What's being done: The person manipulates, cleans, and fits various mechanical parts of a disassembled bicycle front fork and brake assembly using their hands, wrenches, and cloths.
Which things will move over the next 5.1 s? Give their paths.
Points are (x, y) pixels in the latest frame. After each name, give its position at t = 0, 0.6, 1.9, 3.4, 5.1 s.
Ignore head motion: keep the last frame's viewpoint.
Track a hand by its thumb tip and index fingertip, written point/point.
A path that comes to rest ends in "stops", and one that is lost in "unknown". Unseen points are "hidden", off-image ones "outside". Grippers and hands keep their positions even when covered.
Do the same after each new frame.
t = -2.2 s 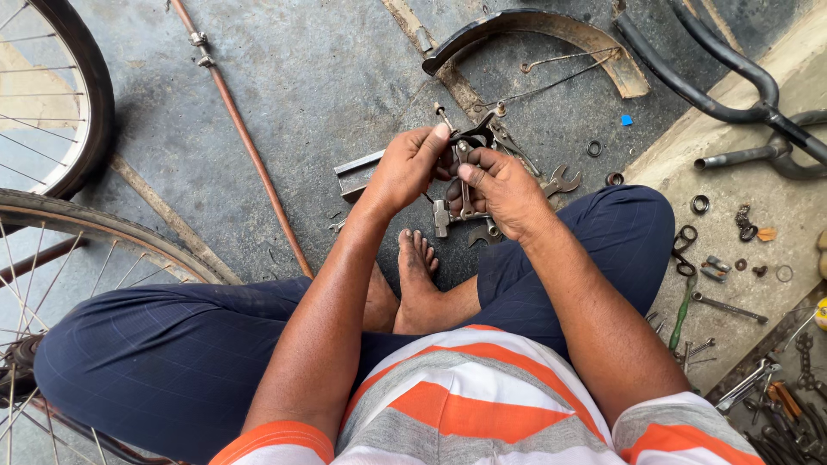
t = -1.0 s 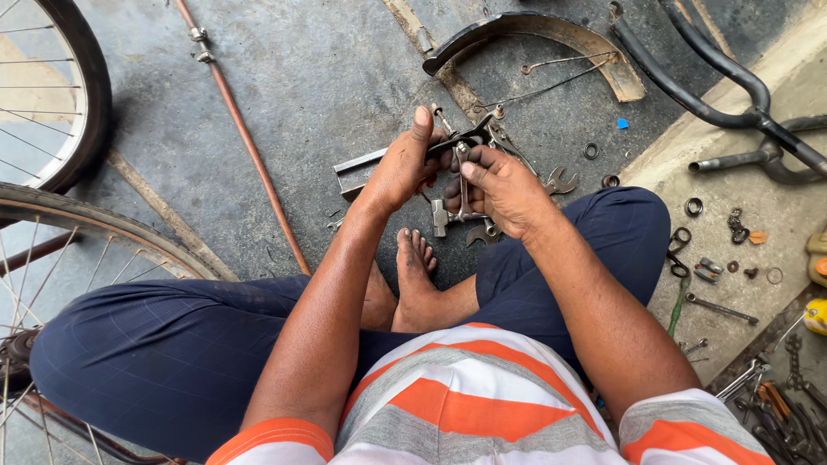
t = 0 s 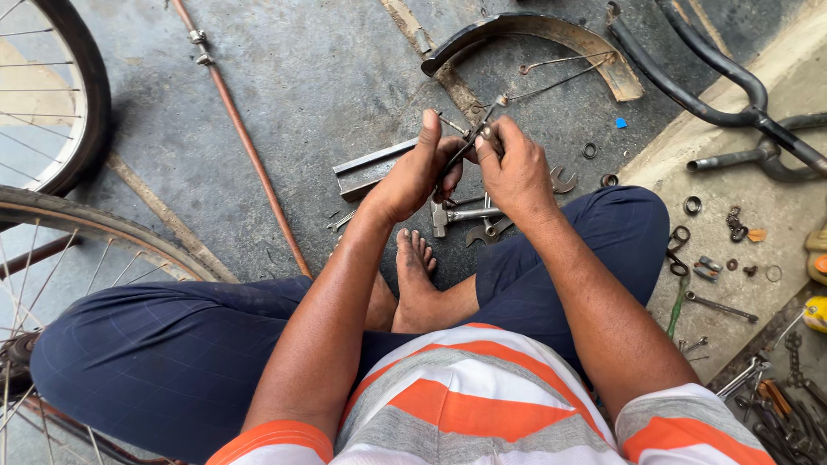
black brake caliper: (468, 139) (432, 89) (422, 133) hidden (379, 136)
small steel wrench: (487, 134) (567, 124) (713, 277) hidden hidden
green and tan rag: hidden hidden (689, 423) (464, 199) outside
dark olive cloth: hidden hidden (652, 451) (455, 255) (775, 320)
left hand: (426, 115)/(479, 163) (284, 195)/(467, 127) (410, 131)/(428, 126) (456, 187)/(457, 177) (355, 117)/(378, 130)
right hand: (479, 141)/(490, 143) (540, 122)/(542, 118) (708, 282)/(728, 252) (476, 213)/(475, 178) outside

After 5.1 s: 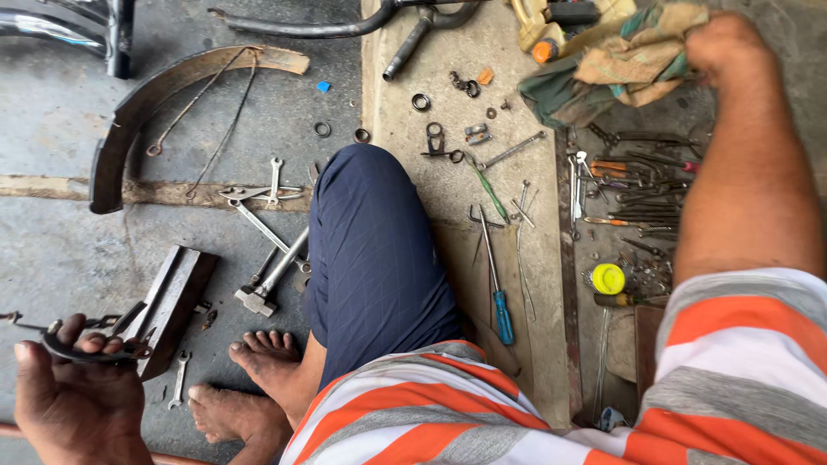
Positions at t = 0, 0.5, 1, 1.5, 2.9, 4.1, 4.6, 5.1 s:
black brake caliper: (84, 344) (98, 344) (100, 339) (119, 337) hidden (156, 358) (182, 345) (172, 360)
green and tan rag: (640, 54) (655, 65) (672, 77) (586, 4) (134, 371) (213, 386) (236, 383) (403, 199)
dark olive cloth: (558, 96) (552, 103) (546, 112) (534, 145) outside (499, 1) stops
left hand: (27, 369)/(77, 341) (30, 360)/(96, 334) (40, 347)/(102, 327) (73, 335)/(123, 304) (119, 370)/(127, 362) (241, 366)/(210, 351) (256, 361)/(215, 346) (194, 356)/(201, 361)

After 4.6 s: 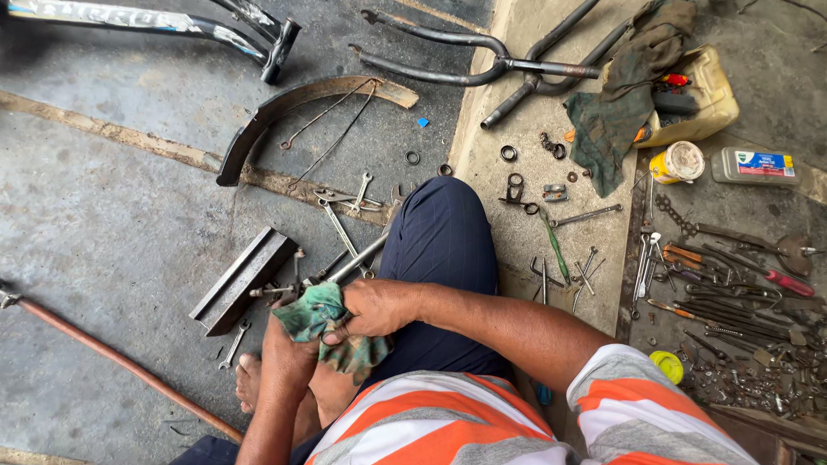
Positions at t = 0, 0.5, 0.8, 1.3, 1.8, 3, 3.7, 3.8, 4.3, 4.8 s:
black brake caliper: (287, 287) (262, 301) (255, 304) (256, 311) (274, 293) hidden (308, 273) stops
green and tan rag: (329, 329) (493, 227) (523, 216) stops
grey bicycle fork with shorter stem: (534, 84) (534, 84) (534, 84) (520, 91) (536, 123) (563, 62) (636, 13) outside outside (333, 2)
black bicycle fork with longer stem: (504, 63) (504, 63) (504, 63) (504, 63) (504, 63) (504, 63) (468, 30) outside outside outside
left hand: (334, 323)/(303, 300) (277, 304)/(274, 313) (271, 308)/(265, 323) (269, 319)/(257, 328) (286, 301)/(274, 308) (482, 133)/(473, 105) (469, 34)/(464, 29) outside outside (297, 78)/(290, 57)
right hand: (327, 345)/(334, 327) (483, 239)/(515, 228) (534, 173)/(549, 156) (536, 120)/(538, 98) (557, 145)/(556, 120) (532, 73)/(545, 60) (615, 91)/(604, 85) (610, 63)/(599, 53) outside (349, 59)/(328, 41)

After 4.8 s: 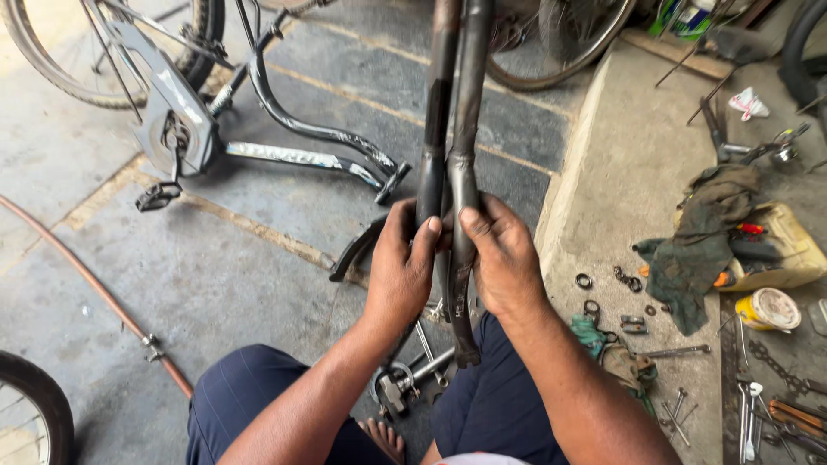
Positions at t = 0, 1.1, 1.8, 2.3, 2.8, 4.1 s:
grey bicycle fork with shorter stem: (463, 181) (458, 197) (457, 199) (458, 199) (458, 202) (450, 214)
black bicycle fork with longer stem: (432, 178) (430, 193) (430, 192) (430, 195) (431, 199) (427, 211)
left hand: (435, 218)/(431, 207) (435, 237)/(426, 222) (436, 238)/(427, 224) (438, 239)/(427, 225) (437, 241)/(428, 228) (432, 248)/(421, 234)
right hand: (468, 209)/(454, 199) (461, 226)/(450, 213) (460, 226)/(449, 214) (458, 228)/(448, 215) (457, 230)/(448, 216) (447, 237)/(439, 227)

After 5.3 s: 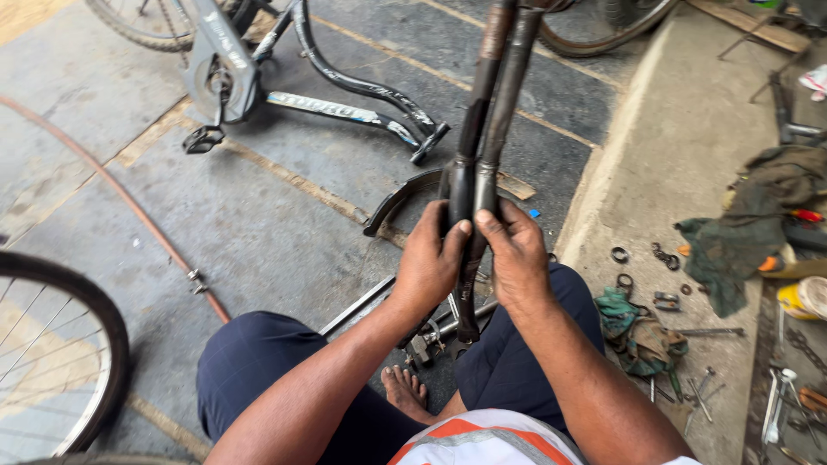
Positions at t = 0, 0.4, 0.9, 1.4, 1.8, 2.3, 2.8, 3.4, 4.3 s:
grey bicycle fork with shorter stem: (486, 187) (488, 207) (493, 230) (499, 232) (503, 232) (498, 220) (481, 209) stops
black bicycle fork with longer stem: (461, 183) (466, 202) (474, 226) (478, 229) (482, 229) (476, 216) (460, 206) stops
left hand: (465, 223)/(456, 209) (469, 237)/(458, 225) (478, 257)/(463, 247) (480, 262)/(466, 248) (482, 262)/(467, 246) (476, 248)/(461, 235) (465, 238)/(451, 228) stops
right hand: (481, 214)/(475, 201) (485, 230)/(477, 223) (489, 252)/(483, 244) (497, 255)/(488, 244) (499, 255)/(491, 245) (495, 240)/(486, 231) (483, 227)/(473, 220) (481, 229)/(470, 228) (478, 231)/(468, 230)

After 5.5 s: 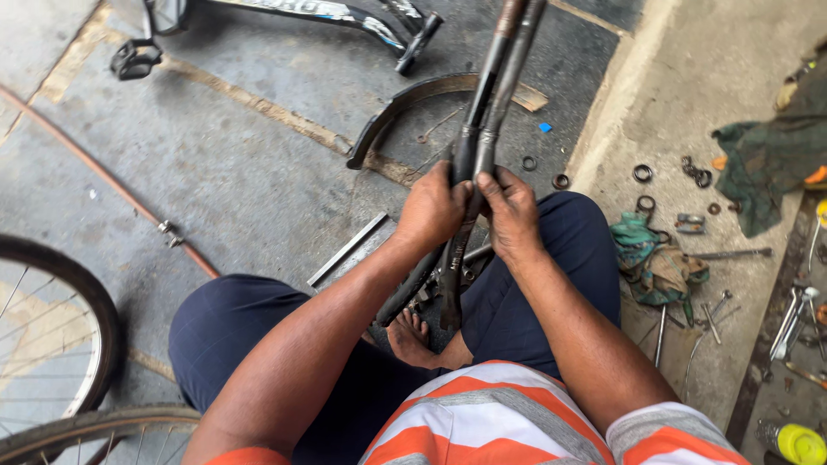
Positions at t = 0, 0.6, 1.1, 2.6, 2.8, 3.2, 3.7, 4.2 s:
grey bicycle fork with shorter stem: (486, 155) (487, 159) (478, 160) (446, 164) stops
black bicycle fork with longer stem: (465, 152) (466, 155) (456, 155) (425, 162) stops
left hand: (468, 182)/(454, 175) (468, 187)/(451, 176) (458, 187)/(443, 176) (429, 196)/(414, 185) stops
right hand: (483, 176)/(473, 172) (483, 181)/(473, 178) (474, 182)/(466, 175) (442, 192)/(437, 183) stops

